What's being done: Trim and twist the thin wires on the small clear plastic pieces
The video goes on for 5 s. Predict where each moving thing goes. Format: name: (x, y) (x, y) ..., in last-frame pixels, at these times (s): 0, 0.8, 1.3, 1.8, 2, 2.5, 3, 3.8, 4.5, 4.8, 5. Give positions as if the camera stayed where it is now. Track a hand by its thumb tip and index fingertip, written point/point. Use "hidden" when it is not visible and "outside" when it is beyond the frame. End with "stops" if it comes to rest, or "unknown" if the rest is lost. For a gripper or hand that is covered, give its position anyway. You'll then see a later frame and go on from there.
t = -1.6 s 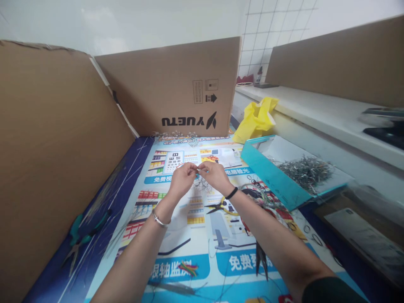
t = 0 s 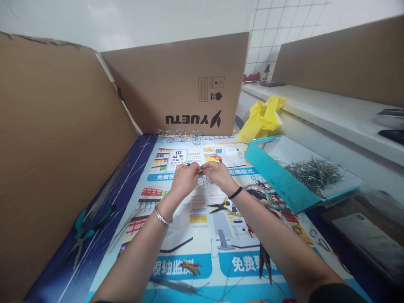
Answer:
left hand: (195, 174)/(200, 172) (192, 172)/(197, 173) (192, 174)/(196, 176) (193, 175)/(194, 180) (194, 175)/(192, 179) (197, 170)/(196, 174) (198, 172)/(197, 173) (197, 173)/(196, 173) (196, 177)/(197, 178) stops
right hand: (204, 172)/(199, 170) (204, 172)/(197, 170) (204, 174)/(198, 172) (203, 174)/(199, 174) (202, 172)/(200, 175) (201, 174)/(202, 179) (203, 174)/(201, 177) (203, 175)/(201, 177) (202, 175)/(200, 177) (200, 175)/(199, 177) (201, 172)/(198, 174)

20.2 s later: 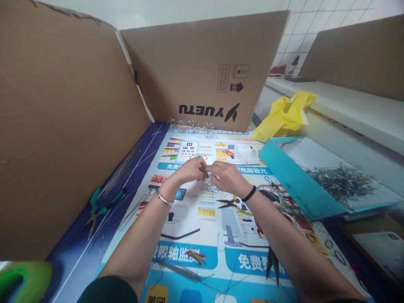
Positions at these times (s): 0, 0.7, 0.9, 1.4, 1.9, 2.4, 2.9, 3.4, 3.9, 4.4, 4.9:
left hand: (204, 178)/(206, 171) (204, 177)/(206, 169) (204, 177)/(206, 169) (204, 176)/(206, 169) (204, 176)/(206, 170) (203, 174)/(205, 169) (201, 174)/(204, 168) (204, 175)/(207, 171) (203, 176)/(207, 179) (205, 174)/(207, 176) (204, 173)/(206, 175)
right hand: (214, 175)/(206, 173) (212, 170)/(212, 172) (214, 172)/(210, 174) (213, 175)/(211, 176) (212, 175)/(212, 177) (212, 174)/(211, 177) (212, 173)/(211, 176) (214, 175)/(213, 176) stops

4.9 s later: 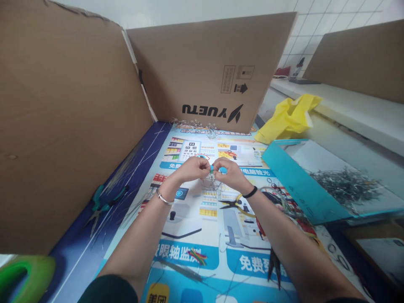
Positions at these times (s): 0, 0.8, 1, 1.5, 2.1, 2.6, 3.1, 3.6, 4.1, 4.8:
left hand: (207, 173)/(209, 175) (208, 171)/(212, 173) (208, 169)/(214, 171) (212, 166)/(212, 171) (212, 168)/(212, 170) (211, 168)/(211, 171) (209, 168)/(212, 171) (207, 172)/(209, 174) (208, 174)/(211, 177) (205, 171)/(208, 174)
right hand: (217, 173)/(217, 174) (216, 169)/(216, 171) (218, 168)/(217, 170) (218, 167)/(214, 169) (217, 166)/(214, 167) (218, 168)/(216, 171) (218, 169)/(217, 170) (219, 168)/(216, 169) (218, 164)/(215, 164) (211, 174)/(211, 171)

